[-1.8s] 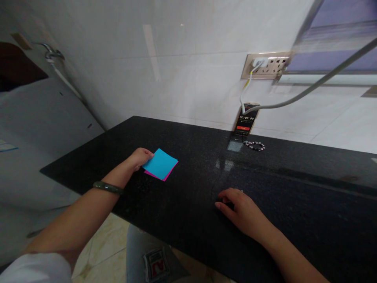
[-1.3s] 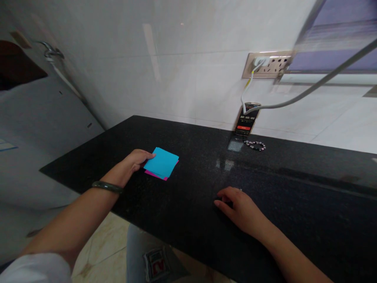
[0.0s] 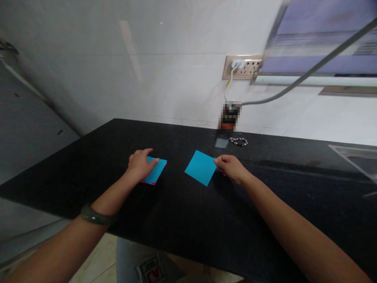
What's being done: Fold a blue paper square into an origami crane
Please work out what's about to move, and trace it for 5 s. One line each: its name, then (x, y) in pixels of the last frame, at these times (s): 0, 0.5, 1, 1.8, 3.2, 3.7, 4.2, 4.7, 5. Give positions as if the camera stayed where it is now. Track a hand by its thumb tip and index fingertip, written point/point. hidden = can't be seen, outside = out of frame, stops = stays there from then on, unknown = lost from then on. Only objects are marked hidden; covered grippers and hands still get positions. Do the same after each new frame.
blue paper square: (201, 167) (221, 168) (225, 179) (228, 187) (231, 179) stops
left hand: (160, 159)/(154, 151) (209, 153)/(223, 163) (220, 167)/(230, 169) (229, 188)/(227, 163) (230, 180)/(226, 177) (228, 178)/(224, 177) stops
right hand: (214, 160)/(217, 166) (245, 180)/(237, 178) (243, 182)/(240, 182) (242, 181)/(242, 180) (244, 173)/(240, 178) stops

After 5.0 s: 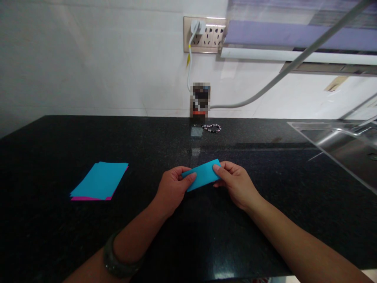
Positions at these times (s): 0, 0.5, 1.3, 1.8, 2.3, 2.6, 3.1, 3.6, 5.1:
blue paper square: (202, 175) (203, 175) (204, 176) (204, 181) (202, 187) (202, 189) (200, 191) (199, 190) (203, 178)
left hand: (198, 174)/(196, 175) (198, 174)/(196, 174) (198, 175)/(198, 167) (197, 175)/(199, 173) (199, 179)/(202, 182) (200, 180)/(202, 183) (202, 180)/(202, 184) (202, 178)/(204, 179) (200, 179)/(200, 175)
right hand: (215, 166)/(214, 172) (214, 168)/(213, 172) (215, 167)/(212, 171) (213, 169)/(212, 174) (207, 177)/(205, 179) (206, 178)/(205, 182) (206, 178)/(205, 181) (209, 177)/(205, 180) (213, 170)/(212, 176)

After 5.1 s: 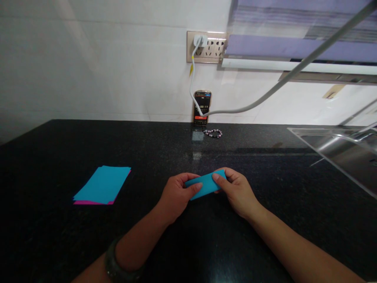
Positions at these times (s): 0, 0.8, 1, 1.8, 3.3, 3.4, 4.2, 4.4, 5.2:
blue paper square: (206, 184) (206, 190) (205, 189) (206, 193) (207, 179) (207, 180) (203, 189) (202, 186) (202, 195)
left hand: (203, 185)/(202, 180) (203, 184)/(206, 187) (201, 182)/(205, 182) (204, 185)/(206, 189) (204, 184)/(204, 183) (205, 184)/(204, 178) (199, 184)/(200, 185) (189, 172)/(191, 172) (196, 178)/(195, 186)
right hand: (215, 176)/(214, 181) (208, 180)/(209, 184) (209, 179)/(209, 184) (208, 181)/(210, 182) (215, 177)/(215, 180) (216, 176)/(215, 180) (211, 190)/(207, 190) (213, 187)/(209, 187) (212, 182)/(208, 182)

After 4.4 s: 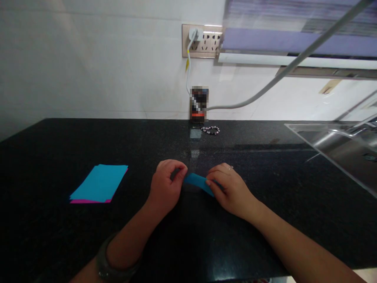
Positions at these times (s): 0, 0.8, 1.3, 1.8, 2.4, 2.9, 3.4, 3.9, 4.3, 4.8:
blue paper square: (199, 182) (199, 191) (200, 179) (201, 178) (200, 178) (197, 177) (192, 175) (199, 179) stops
left hand: (186, 169)/(187, 168) (193, 174)/(192, 183) (198, 178)/(198, 182) (198, 180)/(196, 181) (191, 171)/(187, 172) (186, 168)/(185, 169) (190, 168)/(193, 170) (198, 176)/(202, 176) (202, 180)/(207, 177) (207, 187)/(209, 179)
right hand: (210, 183)/(206, 184) (209, 178)/(205, 178) (206, 177)/(207, 181) (211, 171)/(211, 175) (211, 173)/(211, 176) (211, 172)/(211, 176) (213, 174)/(208, 172) (205, 190)/(202, 190) (207, 180)/(212, 186) (207, 180)/(210, 185)

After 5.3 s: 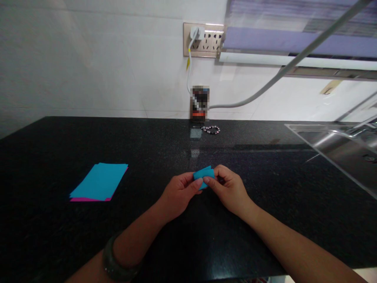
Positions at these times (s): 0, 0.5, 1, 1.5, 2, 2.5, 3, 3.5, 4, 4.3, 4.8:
blue paper square: (204, 176) (204, 177) (203, 179) (205, 184) (205, 175) (202, 173) (201, 171) (199, 169) (197, 167) (196, 168) (199, 171)
left hand: (204, 181)/(210, 180) (202, 179)/(209, 181) (201, 179)/(208, 182) (202, 183)/(203, 185) (202, 179)/(201, 184) (198, 176)/(197, 179) (202, 181)/(199, 190) (200, 181)/(198, 187) (199, 177)/(196, 185) (199, 177)/(195, 186) (203, 181)/(202, 191)
right hand: (206, 179)/(212, 184) (206, 179)/(211, 184) (210, 172)/(209, 176) (210, 176)/(210, 183) (199, 185)/(199, 187) (201, 184)/(208, 191) (207, 175)/(209, 182) (209, 177)/(204, 176) (207, 176)/(202, 174) (207, 175)/(202, 174) (207, 175)/(202, 181)

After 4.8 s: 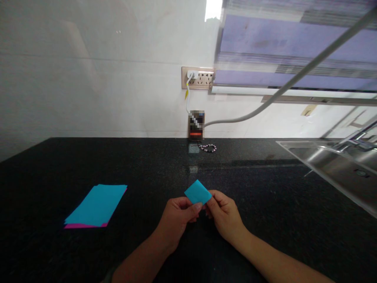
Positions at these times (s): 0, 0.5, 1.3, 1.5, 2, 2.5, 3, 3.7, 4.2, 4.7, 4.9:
blue paper square: (198, 193) (196, 190) (200, 194) (201, 197) (204, 201) (208, 207) (201, 208) (202, 212) (203, 213) (202, 199) (199, 203)
left hand: (202, 203)/(201, 213) (200, 202)/(198, 212) (202, 206)/(194, 217) (203, 209)/(194, 218) (202, 212)/(193, 219) (207, 217)/(204, 222) (202, 204)/(201, 211) (203, 205)/(203, 213) (201, 203)/(202, 213) (199, 199)/(200, 205) (192, 193)/(194, 198)
right hand: (206, 196)/(201, 202) (214, 192)/(204, 196) (206, 195)/(212, 208) (206, 205)/(205, 207) (218, 183)/(217, 191) (209, 195)/(211, 201) (204, 199)/(204, 208) (205, 203)/(208, 214) (206, 198)/(210, 208) (209, 192)/(213, 202) (208, 196)/(208, 210)

